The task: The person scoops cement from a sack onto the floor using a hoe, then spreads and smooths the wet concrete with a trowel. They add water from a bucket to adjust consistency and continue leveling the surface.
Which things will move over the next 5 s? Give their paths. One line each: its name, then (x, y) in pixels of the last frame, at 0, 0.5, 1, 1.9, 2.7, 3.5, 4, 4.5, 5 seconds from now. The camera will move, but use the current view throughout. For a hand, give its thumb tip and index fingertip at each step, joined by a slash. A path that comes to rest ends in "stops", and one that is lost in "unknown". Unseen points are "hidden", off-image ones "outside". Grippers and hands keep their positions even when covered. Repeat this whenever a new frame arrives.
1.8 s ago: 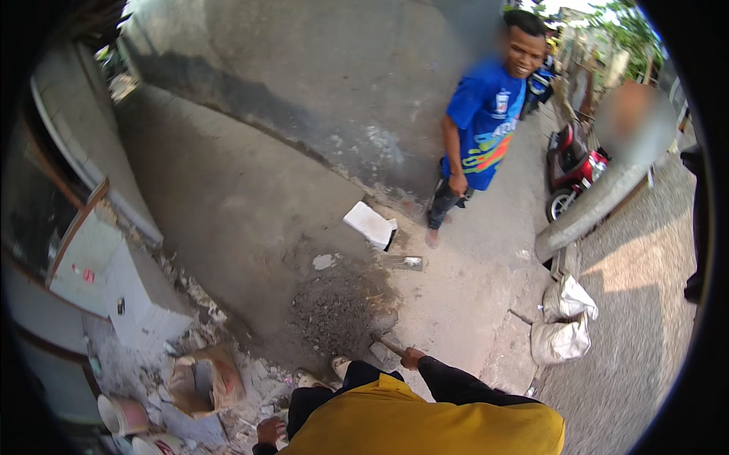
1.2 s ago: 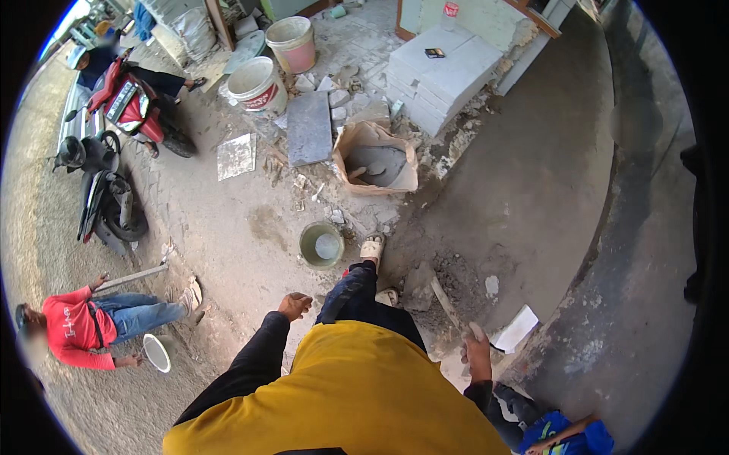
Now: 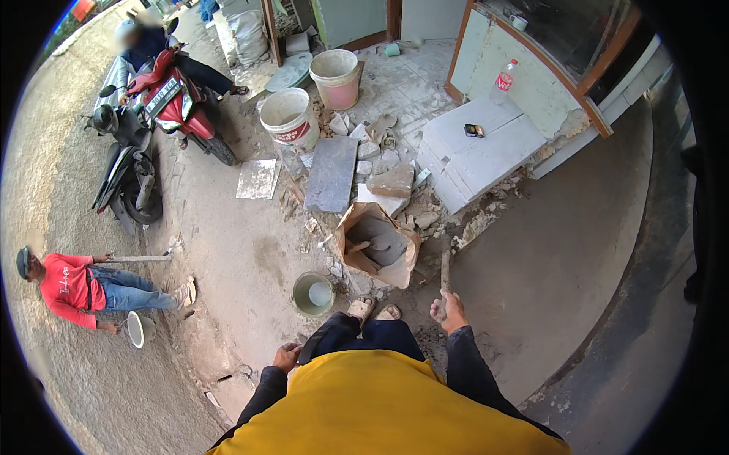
wooden-handled hoe: (445, 271) (445, 273) (439, 272) (441, 267) hidden hidden (441, 270) (448, 279) (460, 287)
left hand: (301, 346)/(302, 346) (312, 316)/(312, 318) (317, 332)/(319, 335) (314, 351)/(319, 354) (318, 353)/(322, 354) (313, 350)/(318, 353) (306, 351)/(307, 353) (297, 379)/(300, 379) (306, 398)/(306, 398)
right hand: (442, 291)/(445, 292) (445, 293)/(457, 288) (442, 290)/(448, 285) (453, 277)/(457, 275) (438, 274)/(441, 273) (448, 279)/(449, 281) (450, 282)/(450, 283) (459, 294)/(462, 291) (468, 302)/(471, 302)

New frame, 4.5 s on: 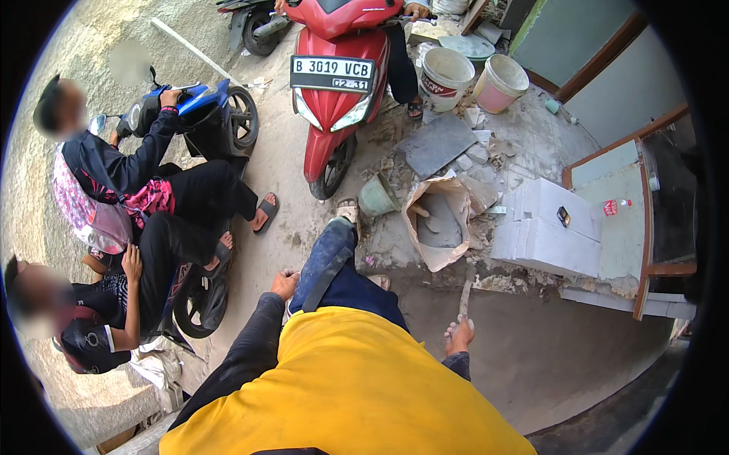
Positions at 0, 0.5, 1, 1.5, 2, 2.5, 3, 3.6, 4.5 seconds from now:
wooden-handled hoe: (465, 298) (465, 310) (462, 314) (461, 320) (471, 311) (473, 307) (476, 303) (481, 299) (482, 297)
left hand: (300, 272)/(300, 274) (291, 292)/(289, 291) (312, 278)/(310, 280) (311, 280)/(311, 283) (206, 247)/(211, 251) (206, 247)/(212, 249) (219, 250)/(226, 251) (236, 258)/(247, 260) (337, 269)/(338, 267)
right hand: (463, 314)/(465, 314) (461, 325)/(462, 326) (465, 328)/(463, 332) (472, 327)/(467, 336) (485, 317)/(478, 322) (486, 314)/(482, 318) (490, 308)/(486, 312) (495, 299)/(490, 301) (494, 303)/(490, 304)

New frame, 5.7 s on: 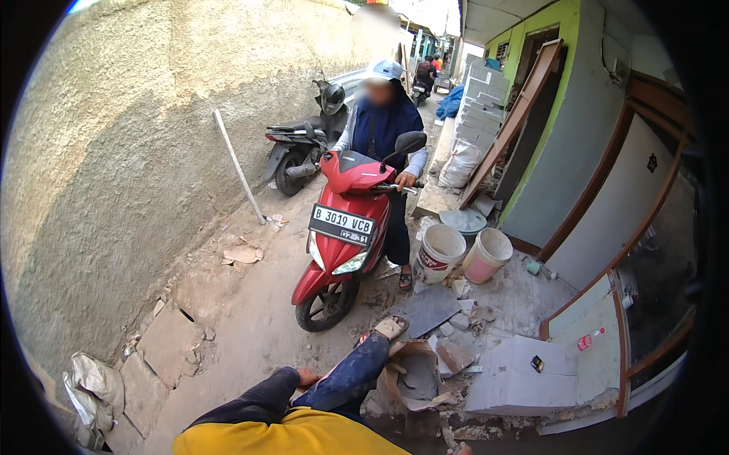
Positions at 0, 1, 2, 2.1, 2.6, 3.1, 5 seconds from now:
wooden-handled hoe: (448, 435) (462, 433) (454, 434) (455, 437) (457, 440) (442, 441) (442, 441)
left hand: (325, 378)/(315, 386) (315, 384)/(316, 378) (298, 373)/(292, 374) (306, 359)/(302, 361) (318, 331)/(315, 334) (321, 304)/(317, 305) (319, 264)/(332, 261)
right hand: (463, 441)/(459, 440) (482, 442)/(473, 445) (476, 445)/(467, 449) (476, 449)/(467, 453) (477, 446)/(467, 454) (357, 426)/(363, 437) (328, 339)/(316, 350)

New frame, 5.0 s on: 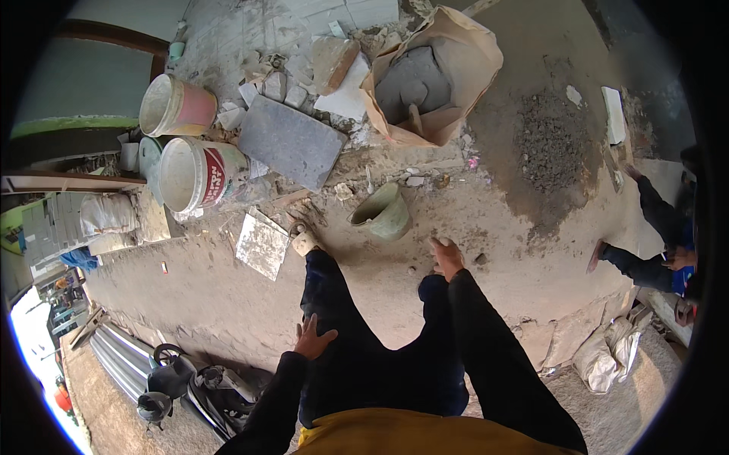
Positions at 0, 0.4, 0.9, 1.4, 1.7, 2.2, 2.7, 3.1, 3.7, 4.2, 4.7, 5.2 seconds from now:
small green bucket: (382, 212) (378, 219) (208, 196) (179, 180) (181, 179) (210, 167) (221, 173) (203, 168) (147, 176) (250, 185) (361, 188) (407, 217)
left hand: (339, 334)/(313, 314) (297, 309)/(285, 291) (169, 215)/(163, 203) (148, 207)/(153, 209) (149, 207)/(155, 203) (184, 178)/(191, 174) (198, 179)/(203, 175) (178, 167)/(186, 161) (99, 176)/(105, 173) (188, 163)/(194, 172) (327, 178)/(327, 184) (395, 213)/(397, 224)
right hand: (430, 241)/(447, 243) (389, 219)/(397, 214) (217, 191)/(226, 180) (171, 170)/(177, 157) (162, 184)/(162, 168) (193, 184)/(198, 178) (212, 173)/(219, 169) (199, 174)/(215, 165) (324, 318)/(338, 320) (443, 389)/(442, 385) (486, 399)/(478, 396) (576, 374)/(573, 378)

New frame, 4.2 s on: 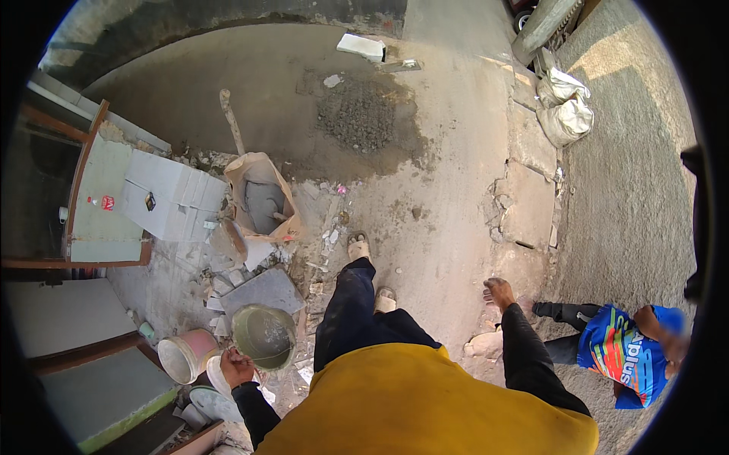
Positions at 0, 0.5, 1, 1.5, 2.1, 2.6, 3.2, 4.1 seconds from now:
small green bucket: (264, 334) (307, 268) (342, 243) (411, 174) (427, 121) (430, 137) (445, 156) (446, 179)
rectangular trowel with white handle: (400, 66) (400, 66) (400, 66) (400, 66) (400, 66) (400, 66) (416, 120) (381, 108)
left hand: (224, 350)/(231, 351) (284, 288)/(287, 290) (319, 261)/(325, 264) (398, 193)/(402, 192) (435, 131)/(436, 130) (445, 143)/(443, 145) (463, 165)/(459, 168) (461, 171)/(458, 177)
right hand: (486, 284)/(487, 283) (508, 249)/(507, 255) (542, 153)/(550, 155) (468, 45)/(471, 44) (419, 55)/(419, 56) (409, 67)/(409, 64) (406, 114)/(406, 115) (375, 105)/(372, 101)

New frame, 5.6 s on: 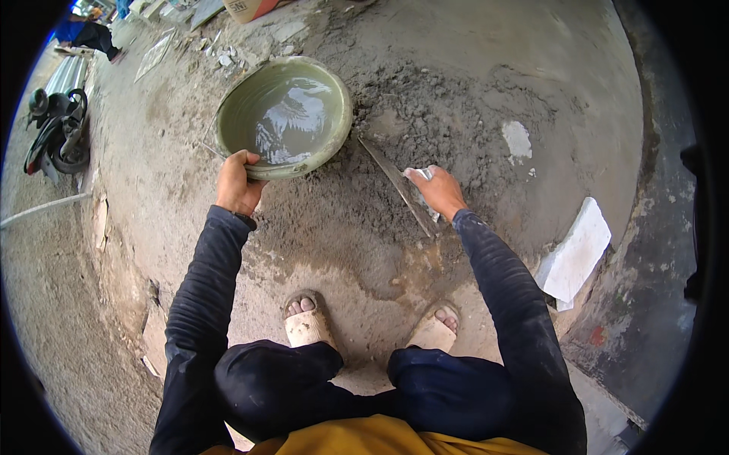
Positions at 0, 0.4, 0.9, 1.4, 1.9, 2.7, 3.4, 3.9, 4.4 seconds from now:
small green bucket: (284, 118) (251, 183) (255, 208) (273, 167) (324, 125) (382, 75) (252, 152) (236, 197) (235, 204)
rectangular trowel with white handle: (400, 187) (394, 202) (436, 169) (453, 175) (445, 189) (496, 247) (469, 172) (465, 143) (450, 189)
left hand: (252, 156)/(253, 153) (221, 224)/(224, 216) (230, 246)/(231, 240) (237, 210)/(242, 202) (279, 157)/(284, 150) (344, 92)/(335, 86) (223, 194)/(229, 185) (216, 238)/(221, 228) (222, 242)/(224, 230)
right hand: (413, 174)/(434, 173) (413, 193)/(418, 203) (446, 170)/(445, 189) (461, 167)/(458, 188) (464, 183)/(460, 201) (504, 258)/(502, 260) (445, 180)/(458, 173) (457, 163)/(469, 161) (449, 208)/(464, 203)

